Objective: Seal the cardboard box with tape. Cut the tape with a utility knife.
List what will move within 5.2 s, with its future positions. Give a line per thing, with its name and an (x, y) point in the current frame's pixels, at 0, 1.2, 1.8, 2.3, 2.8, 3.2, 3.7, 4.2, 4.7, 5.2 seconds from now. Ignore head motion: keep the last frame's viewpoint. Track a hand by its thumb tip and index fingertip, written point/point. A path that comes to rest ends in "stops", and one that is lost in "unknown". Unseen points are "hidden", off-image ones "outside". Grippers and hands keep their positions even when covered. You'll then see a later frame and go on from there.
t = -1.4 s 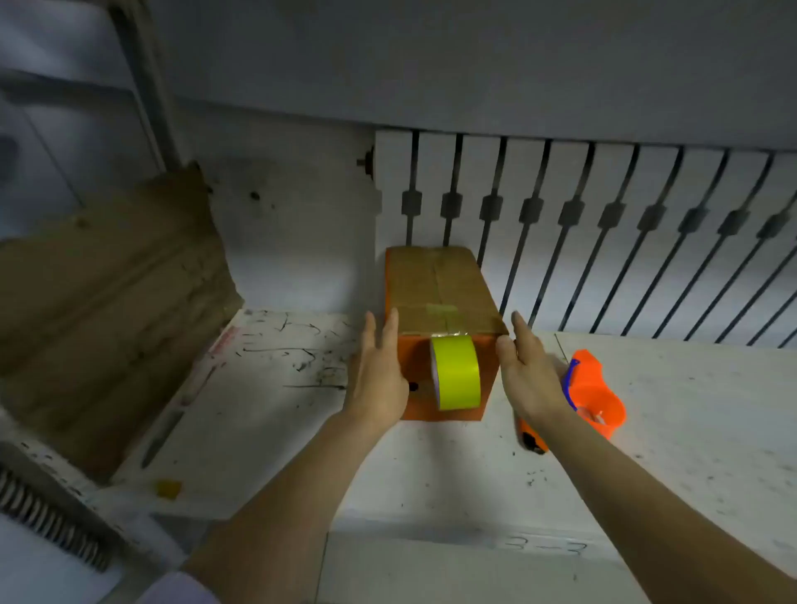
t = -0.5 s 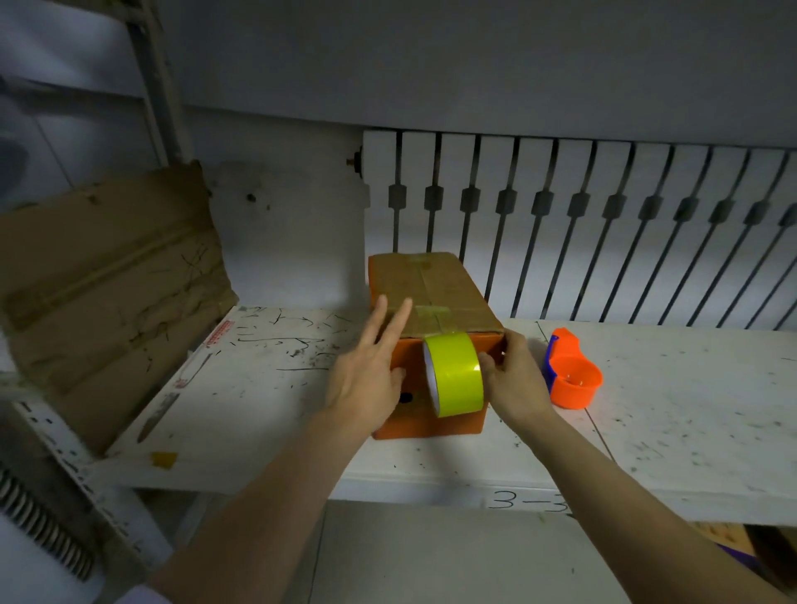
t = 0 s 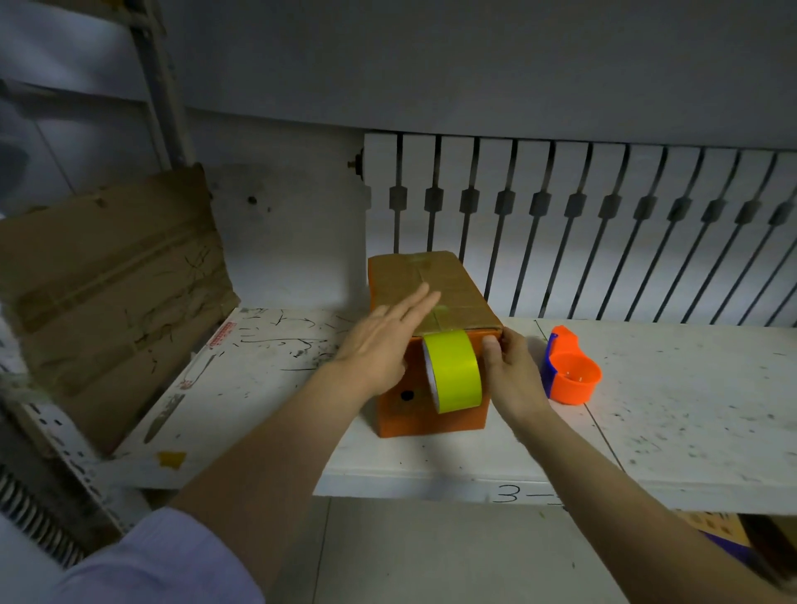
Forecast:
yellow tape roll: (452, 370) (449, 420) (441, 427) (441, 426) (441, 425) (441, 425) (441, 425) (425, 418) (413, 421) (432, 427)
orange utility knife: (514, 381) (514, 381) (514, 381) (514, 381) (514, 381) (508, 390) (538, 392) (533, 395) (498, 394) (499, 361)
left hand: (396, 357)/(437, 288) (400, 350)/(450, 298) (395, 344)/(438, 287) (455, 376)/(438, 387) (456, 396)/(444, 382) (456, 396)/(447, 383) (459, 388)/(452, 388) (442, 387)/(436, 382) (424, 391)/(411, 376) (441, 395)/(435, 386)
right hand: (490, 329)/(488, 326) (447, 387)/(443, 403) (446, 388)/(435, 402) (447, 413)/(438, 426) (507, 404)/(508, 360) (509, 412)/(521, 394) (542, 403)/(534, 399) (528, 407)/(510, 395) (495, 407)/(480, 392) (500, 377)/(495, 360)

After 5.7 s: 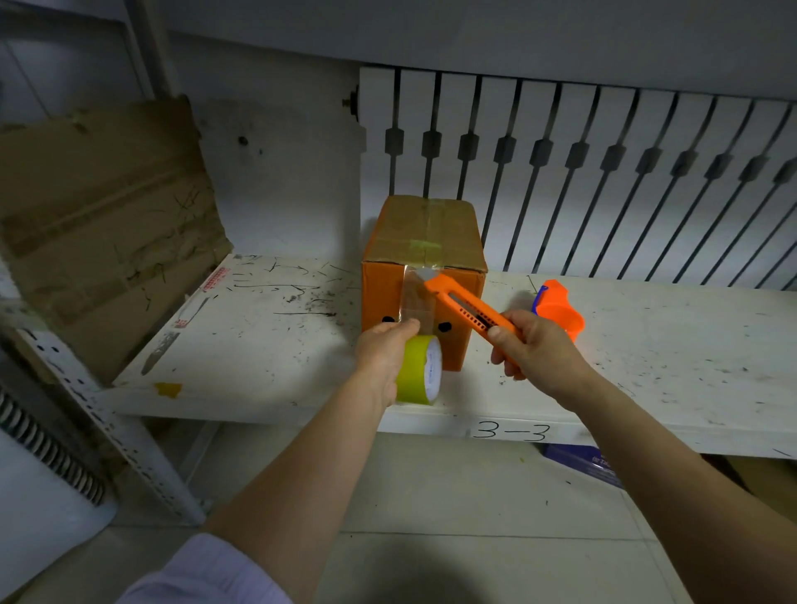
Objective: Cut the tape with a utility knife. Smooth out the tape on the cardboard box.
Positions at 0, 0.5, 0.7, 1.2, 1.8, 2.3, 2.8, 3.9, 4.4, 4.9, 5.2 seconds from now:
yellow tape roll: (418, 369) (415, 371) (415, 371) (416, 373) (418, 374) (404, 390) (274, 373) (287, 364) (279, 360) (287, 354) (287, 354)
orange utility knife: (476, 311) (477, 308) (470, 307) (468, 310) (483, 318) (531, 358) (505, 359) (490, 359) (498, 370) stops
left hand: (423, 325)/(418, 327) (418, 322)/(412, 327) (416, 319)/(411, 330) (416, 321)/(412, 335) (417, 320)/(415, 333) (407, 335)/(407, 341) (327, 343)/(329, 349) (332, 357)/(343, 331) (338, 357)/(326, 320) (381, 278)/(421, 236) (400, 266)/(421, 243)
right hand: (489, 326)/(483, 329) (483, 311)/(499, 299) (476, 308)/(488, 292) (475, 308)/(486, 294) (486, 316)/(500, 305) (539, 358)/(556, 360) (520, 385)/(527, 362) (497, 364)/(508, 346) (477, 333)/(470, 346) (429, 298)/(432, 314) (424, 303)/(424, 313)

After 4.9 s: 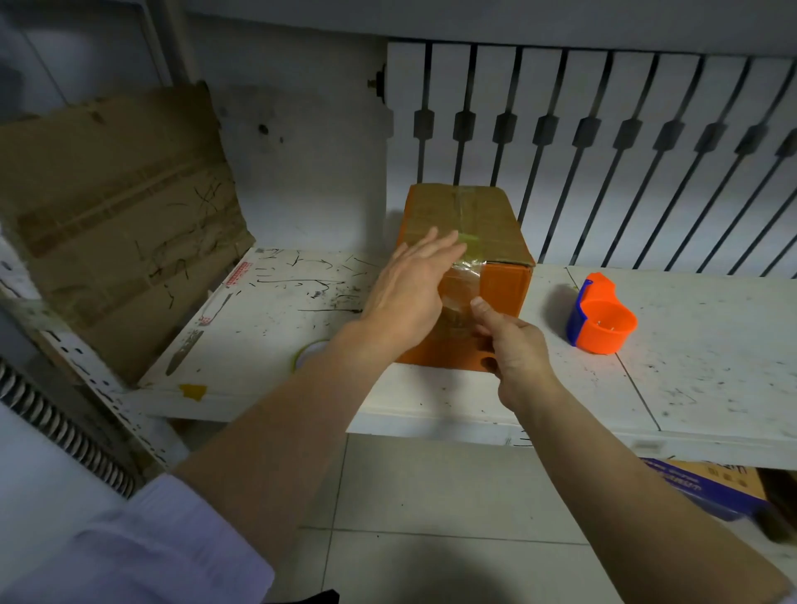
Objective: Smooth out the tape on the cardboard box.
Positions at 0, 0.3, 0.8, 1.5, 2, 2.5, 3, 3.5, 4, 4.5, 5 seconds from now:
left hand: (418, 275)/(463, 228) (438, 261)/(461, 235) (463, 270)/(461, 235) (482, 274)/(461, 240) (456, 299)/(459, 237) (451, 302)/(455, 236) (465, 279)/(459, 237) (439, 303)/(450, 238) (450, 264)/(451, 237) (464, 296)/(451, 235) (431, 272)/(438, 216)
right hand: (470, 297)/(474, 315) (465, 303)/(465, 314) (461, 304)/(459, 316) (462, 302)/(460, 313) (461, 299)/(459, 315) (483, 258)/(509, 238) (455, 312)/(488, 244) (450, 322)/(487, 247) (486, 263)/(489, 244) (458, 308)/(486, 242) (471, 288)/(473, 225)

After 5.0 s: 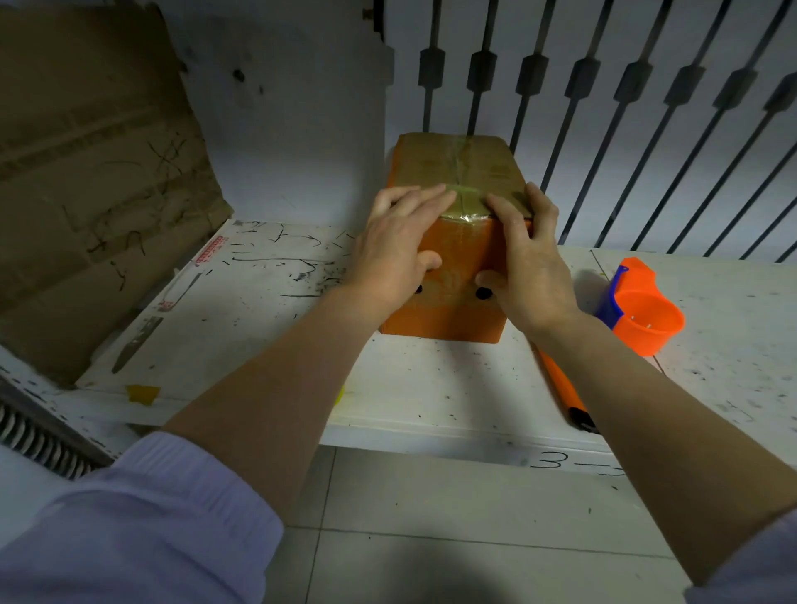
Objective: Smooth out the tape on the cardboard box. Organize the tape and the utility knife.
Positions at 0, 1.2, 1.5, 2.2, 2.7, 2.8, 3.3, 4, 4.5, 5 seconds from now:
yellow tape roll: (336, 396) (305, 361) (302, 365) (314, 367) (361, 389) (371, 395) (376, 443) (384, 458) (428, 463) (435, 470)
left hand: (437, 253)/(448, 181) (347, 365)/(322, 386) (340, 380)/(315, 400) (337, 388)/(325, 408) (368, 389)/(355, 339) (380, 394)/(375, 326) (391, 406)/(397, 411) (391, 378)/(379, 397) (389, 371)/(367, 350) (424, 387)/(438, 350)
right hand: (486, 275)/(493, 194) (366, 337)/(339, 322) (366, 346)/(335, 330) (352, 347)/(347, 349) (386, 346)/(379, 353) (396, 350)/(387, 353) (414, 369)/(396, 367) (408, 392)/(412, 342) (441, 360)/(445, 388) (438, 374)/(439, 394)

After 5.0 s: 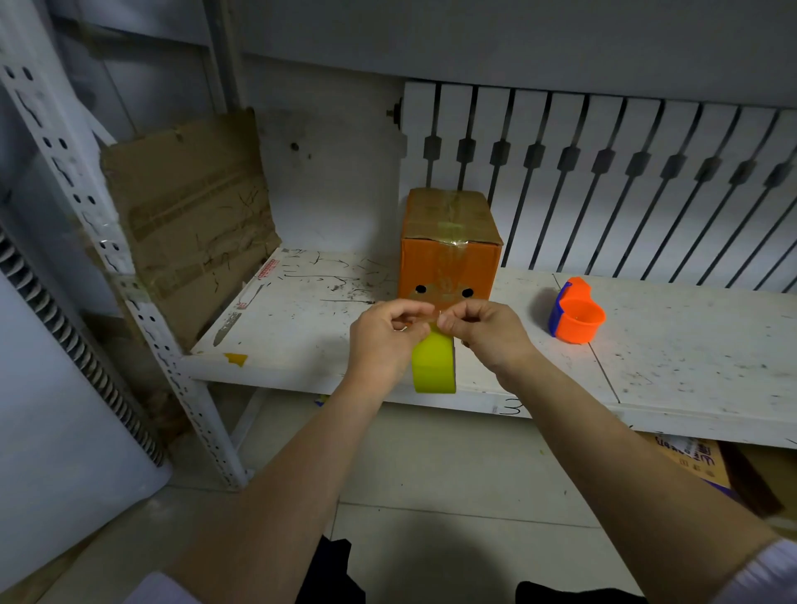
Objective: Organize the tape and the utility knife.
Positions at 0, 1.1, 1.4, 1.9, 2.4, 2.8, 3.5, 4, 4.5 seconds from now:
yellow tape roll: (433, 360) (433, 363) (432, 364) (427, 370) (429, 362) (429, 360) (482, 332) (618, 341) (623, 335)
left hand: (428, 323)/(435, 305) (424, 316)/(429, 314) (425, 317)/(428, 322) (422, 318)/(426, 325) (428, 315)/(426, 312) (443, 323)/(416, 312) (463, 332)/(467, 322) (521, 330)/(523, 325) (516, 322)/(522, 319)
right hand: (435, 316)/(435, 321) (436, 320)/(438, 325) (436, 322)/(441, 326) (421, 328)/(422, 305) (435, 313)/(436, 321) (440, 310)/(440, 320) (479, 330)/(489, 337) (632, 338)/(623, 328) (625, 336)/(620, 337)

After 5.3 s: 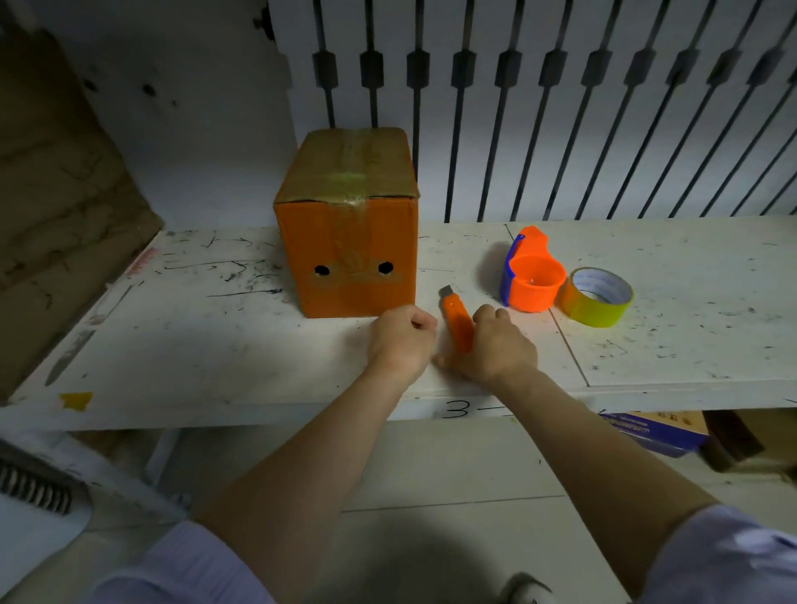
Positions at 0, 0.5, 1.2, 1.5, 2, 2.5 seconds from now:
orange utility knife: (461, 328) (466, 345) (452, 378) (445, 373) (480, 321) (469, 294)
left hand: (429, 320)/(437, 316) (403, 353)/(413, 352) (397, 399)/(404, 398) (389, 393)/(397, 392) (389, 363)/(401, 367) (404, 325)/(412, 326)
right hand: (439, 354)/(477, 325) (480, 346)/(471, 357) (455, 375)/(460, 386) (448, 390)/(450, 379) (481, 342)/(496, 313) (480, 320)/(478, 278)

